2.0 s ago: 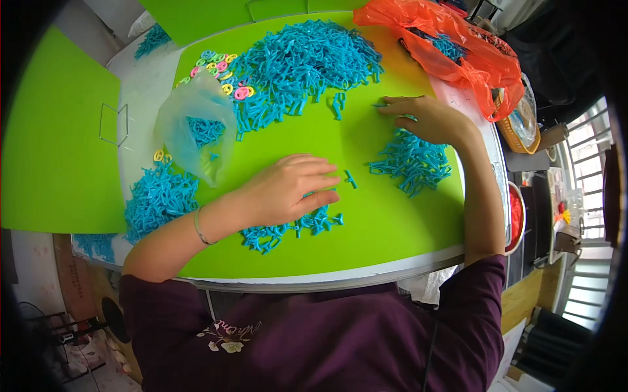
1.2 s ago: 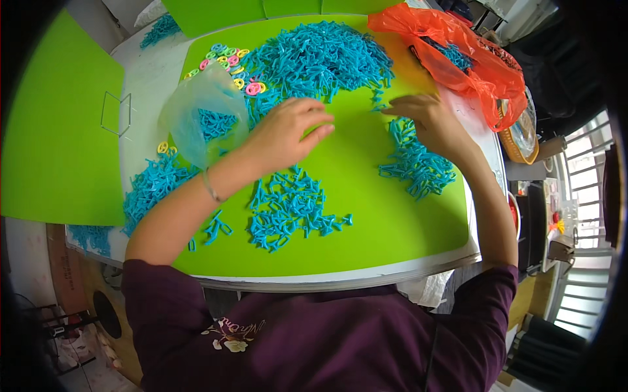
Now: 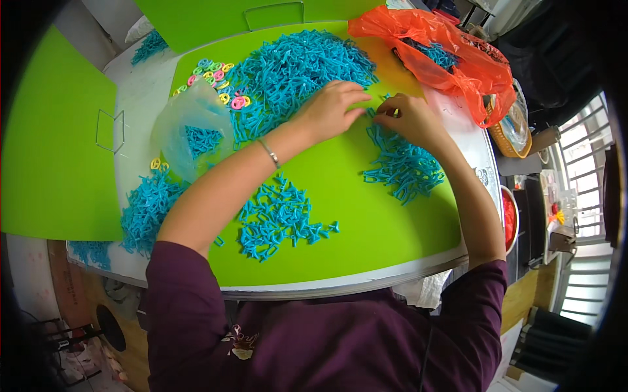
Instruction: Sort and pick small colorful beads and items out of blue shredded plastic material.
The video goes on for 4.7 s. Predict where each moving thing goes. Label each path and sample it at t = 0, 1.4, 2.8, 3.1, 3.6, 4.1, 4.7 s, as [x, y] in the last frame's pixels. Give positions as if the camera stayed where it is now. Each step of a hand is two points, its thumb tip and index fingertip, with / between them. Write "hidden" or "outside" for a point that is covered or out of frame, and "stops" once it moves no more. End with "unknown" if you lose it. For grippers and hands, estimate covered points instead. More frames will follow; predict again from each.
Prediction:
left hand: [360, 108]/[365, 98] [312, 101]/[324, 87] [314, 137]/[312, 113] [326, 136]/[321, 118] [325, 147]/[322, 137] [328, 151]/[325, 144] [327, 122]/[327, 112]
right hand: [381, 117]/[381, 108] [352, 109]/[332, 93] [365, 116]/[362, 109] [360, 117]/[353, 111] [362, 143]/[343, 125] [355, 146]/[347, 135] [359, 154]/[339, 134]

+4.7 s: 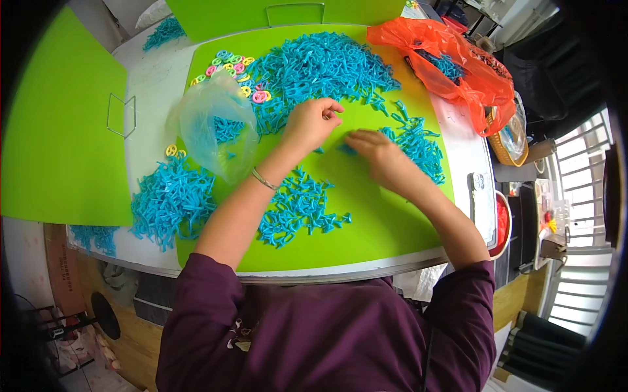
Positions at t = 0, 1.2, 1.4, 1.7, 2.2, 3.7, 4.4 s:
left hand: [339, 121]/[339, 111] [315, 192]/[306, 187] [326, 164]/[320, 156] [355, 158]/[357, 144] [323, 193]/[322, 186] [341, 88]/[340, 85] [341, 108]/[343, 101]
right hand: [368, 153]/[351, 133] [388, 124]/[386, 118] [382, 132]/[371, 122] [378, 138]/[364, 124] [384, 112]/[385, 108] [374, 121]/[361, 110] [370, 124]/[365, 115]

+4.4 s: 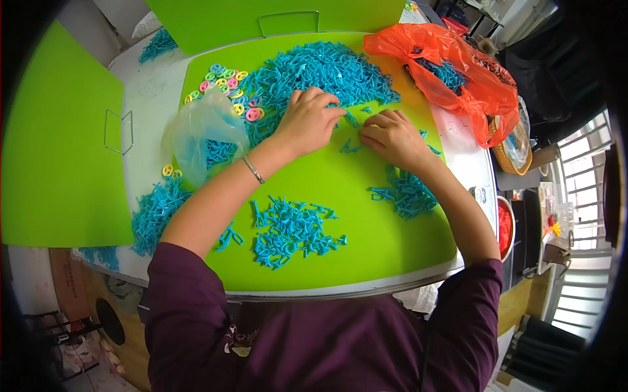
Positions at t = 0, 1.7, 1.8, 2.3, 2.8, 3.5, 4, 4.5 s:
blue plastic clip: hidden hidden hidden hidden [359, 127] [359, 127] [354, 118] [353, 109]
left hand: [338, 123]/[340, 115] [340, 163]/[337, 158] [357, 152]/[356, 144] [302, 159]/[306, 143] [321, 144]/[325, 137] [344, 126]/[349, 117] [346, 123]/[347, 116] [345, 114]/[342, 110]
right hand: [368, 138]/[363, 130] [376, 145]/[353, 123] [371, 130]/[352, 107] [359, 151]/[341, 133] [386, 123]/[385, 107] [403, 132]/[404, 126] [381, 144]/[381, 141] [373, 120]/[367, 108]

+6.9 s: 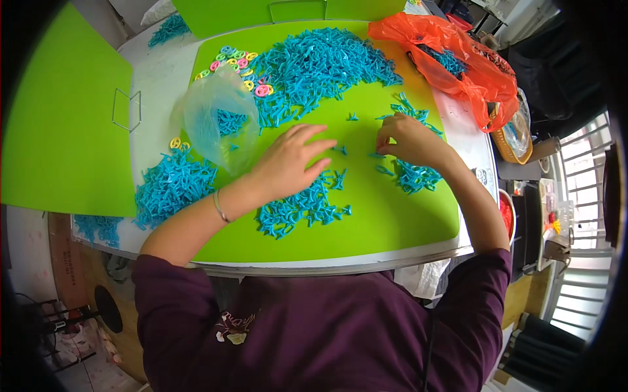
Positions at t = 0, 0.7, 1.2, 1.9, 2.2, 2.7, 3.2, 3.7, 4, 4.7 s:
blue plastic loop clip: hidden hidden hidden [357, 141] [357, 141] [357, 141] [357, 141] [357, 141] [357, 141] [350, 170]
left hand: [325, 163]/[334, 142] [321, 191]/[325, 166] [307, 146]/[296, 120] [344, 150]/[349, 134] [303, 124]/[306, 107] [328, 114]/[333, 105] [311, 158]/[311, 154] [319, 111]/[322, 103] [311, 144]/[314, 132] [323, 144]/[330, 124]
right hand: [384, 153]/[385, 147] [337, 170]/[335, 164] [357, 129]/[345, 113] [388, 127]/[375, 115] [344, 147]/[329, 127] [363, 129]/[361, 118] [388, 118]/[385, 110] [354, 128]/[338, 113] [358, 133]/[346, 111] [360, 167]/[350, 156]

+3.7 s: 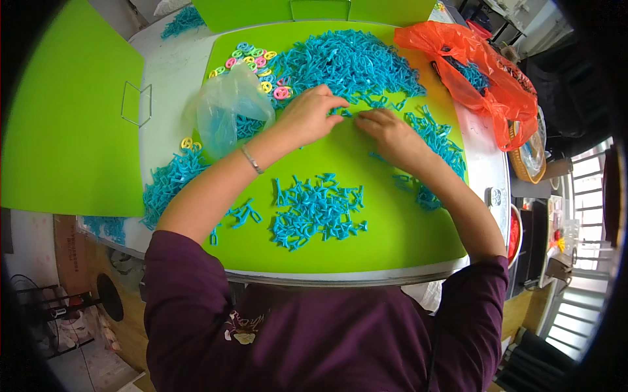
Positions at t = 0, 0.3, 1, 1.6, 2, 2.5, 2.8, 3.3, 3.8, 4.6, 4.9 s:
blue plastic loop clip: [376, 156] [376, 156] [368, 185] [410, 186] [410, 186] [410, 186] hidden hidden hidden hidden hidden
left hand: [339, 118]/[342, 110] [329, 152]/[332, 140] [341, 154]/[350, 132] [340, 169]/[343, 156] [357, 117]/[363, 104] [339, 194]/[343, 179] [313, 131]/[319, 122] [332, 148]/[328, 136] [337, 129]/[336, 125] [323, 166]/[321, 156] [368, 198]/[365, 166]
right hand: [374, 138]/[358, 122] [378, 144]/[368, 121] [378, 180]/[369, 168] [384, 122]/[375, 101] [390, 150]/[370, 122] [382, 116]/[363, 98] [384, 144]/[365, 125] [352, 155]/[346, 143] [365, 146]/[357, 139] [403, 149]/[399, 148] [389, 135]/[382, 120]

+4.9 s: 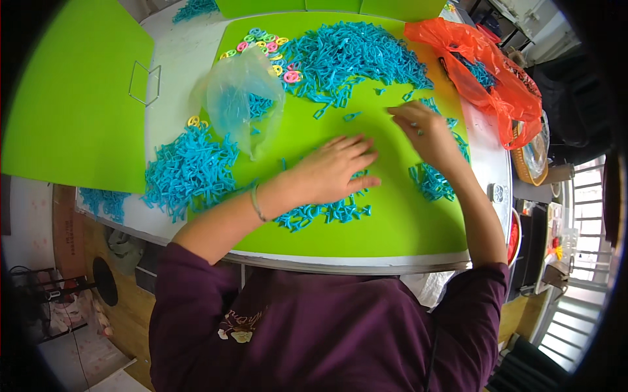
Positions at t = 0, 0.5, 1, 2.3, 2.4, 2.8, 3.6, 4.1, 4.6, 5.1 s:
left hand: [374, 185]/[373, 154] [340, 130]/[332, 116] [367, 146]/[363, 128] [350, 124]/[360, 111] [331, 102]/[341, 92] [341, 108]/[348, 96] [329, 108]/[329, 101] [332, 103]/[336, 99] [329, 85]/[336, 67] [324, 93]/[327, 82]
right hand: [398, 124]/[392, 110] [383, 127]/[365, 105] [402, 130]/[385, 118] [368, 124]/[366, 100] [348, 122]/[347, 95] [403, 144]/[405, 122] [384, 125]/[372, 94] [353, 113]/[342, 100] [362, 101]/[350, 90] [370, 130]/[352, 118]

